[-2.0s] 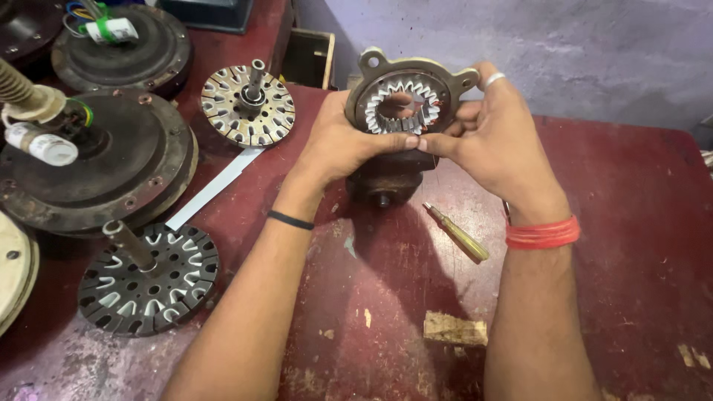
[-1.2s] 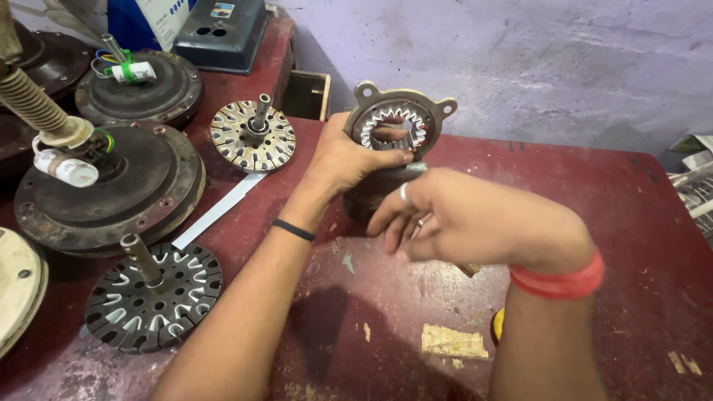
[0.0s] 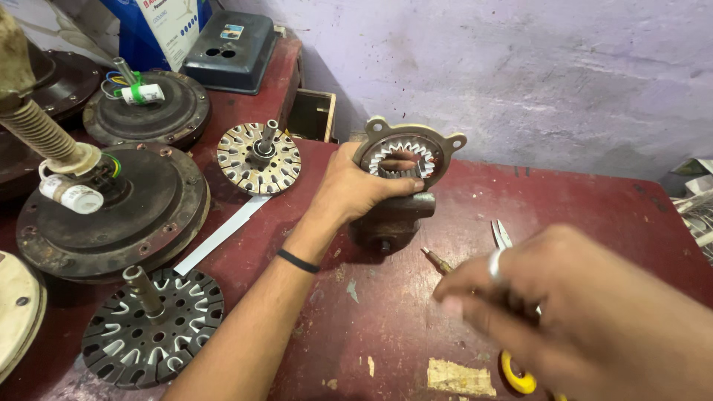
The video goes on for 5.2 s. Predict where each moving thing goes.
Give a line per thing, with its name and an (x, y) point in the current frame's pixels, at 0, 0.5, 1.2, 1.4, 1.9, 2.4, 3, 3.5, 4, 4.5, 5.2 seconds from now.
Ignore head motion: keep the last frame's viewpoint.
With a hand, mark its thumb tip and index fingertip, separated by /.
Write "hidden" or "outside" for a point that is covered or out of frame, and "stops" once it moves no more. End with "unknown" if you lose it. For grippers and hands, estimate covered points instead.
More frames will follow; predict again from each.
thin copper wire: (423, 178) (422, 177) (420, 176) (412, 177) (404, 173) (424, 176) (423, 176) (427, 184) (422, 184) (422, 184) (419, 189)
left hand: (419, 187)/(413, 157) (407, 161)/(416, 151) (420, 193)/(411, 160) (416, 201)/(416, 164) (409, 192)/(415, 171) (413, 166)/(406, 167) (413, 163)/(408, 157) (415, 163)/(413, 153) (396, 167)/(404, 159) (394, 164)/(406, 163) (412, 201)/(410, 169)
right hand: (464, 303)/(454, 305) (437, 237)/(462, 205) (444, 224)/(434, 217) (422, 180)/(415, 173) (407, 170)/(406, 148) (416, 208)/(413, 195) (411, 222)/(413, 198) (436, 226)/(432, 221) (430, 232)/(418, 224) (434, 224)/(421, 223) (450, 222)/(432, 227)

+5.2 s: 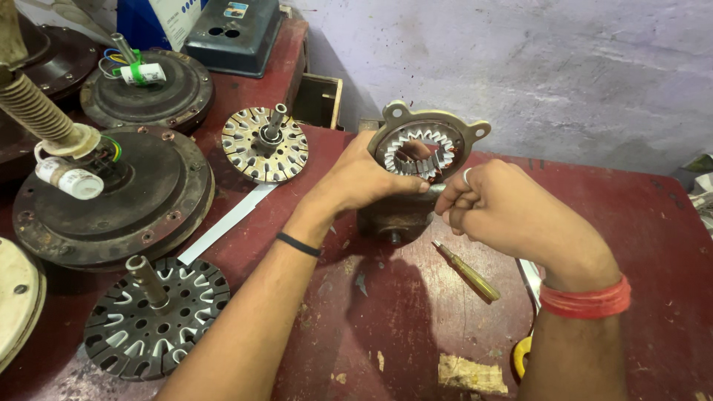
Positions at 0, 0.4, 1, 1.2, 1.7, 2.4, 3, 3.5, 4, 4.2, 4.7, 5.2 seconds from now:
left hand: (426, 190)/(424, 157) (432, 188)/(423, 161) (430, 186)/(420, 123) (427, 186)/(424, 140) (426, 189)/(429, 151) (426, 188)/(422, 158) (427, 188)/(420, 163) (429, 186)/(425, 153) (428, 182)/(423, 155) (428, 184)/(421, 157) (426, 185)/(423, 156) (429, 188)/(425, 149)
right hand: (466, 213)/(446, 217) (436, 184)/(464, 193) (437, 178)/(453, 118) (437, 178)/(451, 126) (436, 181)/(452, 130) (438, 183)/(455, 127) (443, 177)/(462, 135) (438, 178)/(460, 127) (489, 249)/(469, 237) (527, 277)/(497, 264) (446, 206)/(470, 217) (469, 214)/(453, 220)

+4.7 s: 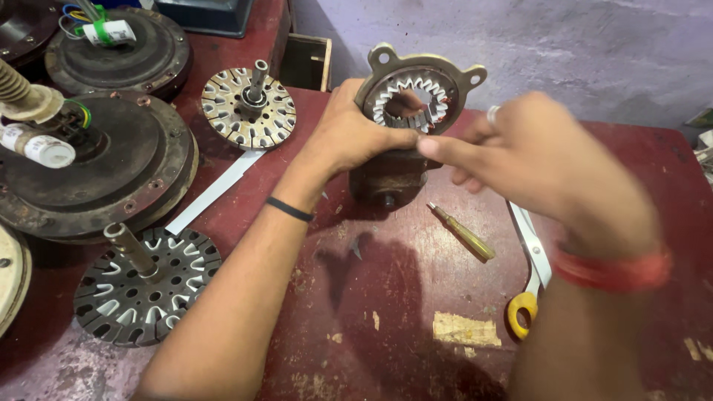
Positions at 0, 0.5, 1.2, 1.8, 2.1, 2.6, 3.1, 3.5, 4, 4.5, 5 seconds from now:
thin copper wire: (427, 133) (432, 143) (435, 133) (423, 112) (413, 110) (420, 128) (424, 125) (421, 131) (419, 128) (424, 129) (420, 124)
left hand: (417, 138)/(414, 108) (421, 141)/(416, 101) (426, 140)/(411, 109) (407, 125)/(414, 100) (411, 129)/(421, 101) (409, 114)/(416, 101) (404, 120)/(411, 105) (414, 147)/(414, 109) (409, 136)/(400, 115) (415, 141)/(409, 111) (407, 131)/(405, 114)
right hand: (438, 157)/(463, 169) (462, 166)/(446, 173) (471, 195)/(456, 194) (431, 111)/(437, 102) (423, 109)/(424, 99) (434, 146)/(435, 134) (436, 138)/(443, 133) (429, 129)/(446, 143) (428, 127)/(444, 147) (439, 131)/(463, 108) (424, 119)/(445, 57)

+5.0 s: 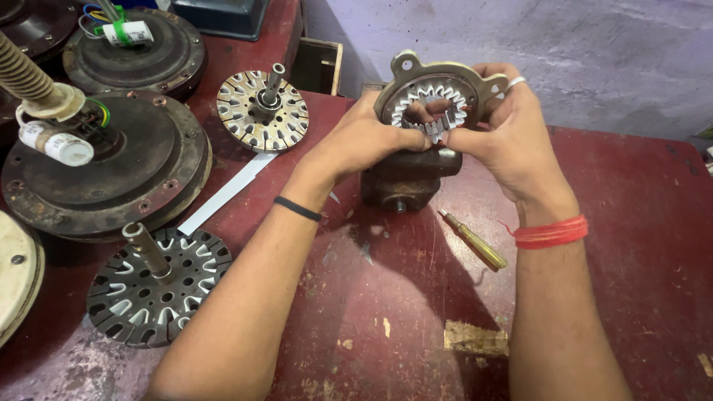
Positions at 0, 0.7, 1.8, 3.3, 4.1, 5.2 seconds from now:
thin copper wire: (439, 136) (439, 140) (439, 143) (441, 139) (454, 145) (450, 164)
left hand: (425, 142)/(424, 125) (433, 151)/(423, 127) (430, 152)/(418, 134) (433, 150)/(434, 115) (438, 151)/(435, 113) (436, 156)/(436, 118)
right hand: (444, 131)/(466, 71) (448, 145)/(463, 92) (441, 145)/(463, 78) (446, 137)/(466, 88) (487, 168)/(481, 157) (451, 141)/(473, 95)

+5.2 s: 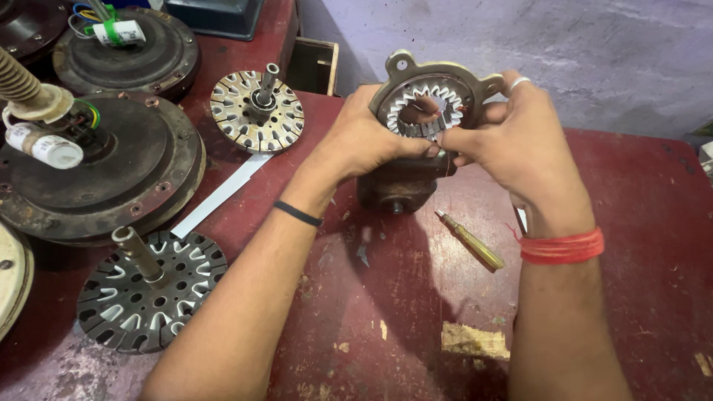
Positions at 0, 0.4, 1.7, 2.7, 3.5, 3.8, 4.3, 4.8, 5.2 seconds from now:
yellow-handled tester screwdriver: (470, 241) (470, 241) (470, 241) (464, 246) (456, 169) (454, 209) (485, 235) (470, 144) (461, 153)
left hand: (434, 151)/(433, 112) (433, 148)/(432, 112) (434, 135)/(435, 75) (433, 155)/(435, 127) (431, 156)/(428, 110) (412, 175)/(428, 133) (463, 181)/(464, 163) (356, 105)/(373, 88) (378, 75)/(390, 88)
right hand: (448, 136)/(470, 88) (448, 130)/(467, 89) (444, 133)/(463, 79) (457, 245)/(454, 228) (449, 169)/(466, 163) (447, 201)/(457, 195) (480, 223)/(476, 217) (460, 115)/(469, 119) (449, 102)/(457, 103)

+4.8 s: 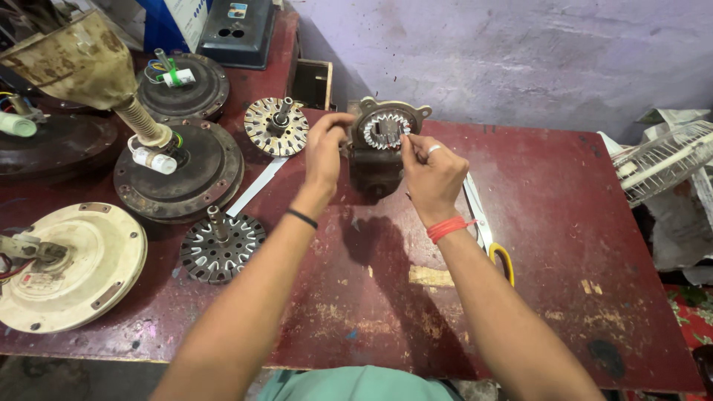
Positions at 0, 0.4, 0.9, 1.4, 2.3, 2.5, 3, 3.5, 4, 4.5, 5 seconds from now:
yellow-handled tester screwdriver: (419, 153) (413, 158) (405, 164) (404, 161) (405, 162) (405, 160) (411, 159) (413, 160) (444, 216) hidden hidden
left hand: (342, 131)/(353, 119) (357, 108)/(365, 117) (358, 108)/(372, 118) (354, 104)/(368, 117) (360, 113)/(365, 118) (357, 120)/(369, 126) (350, 125)/(371, 125) (352, 134)/(375, 132) (391, 150)/(396, 132) (393, 151)/(391, 136) (393, 153)/(391, 137)
right hand: (404, 138)/(410, 140) (397, 130)/(401, 131) (392, 157)/(398, 149) (392, 152)/(398, 153) (396, 151)/(402, 155) (394, 152)/(400, 147) (403, 146)/(408, 147) (400, 148)/(405, 149) (397, 148)/(402, 147) (398, 146)/(402, 147) (402, 145)/(405, 148)

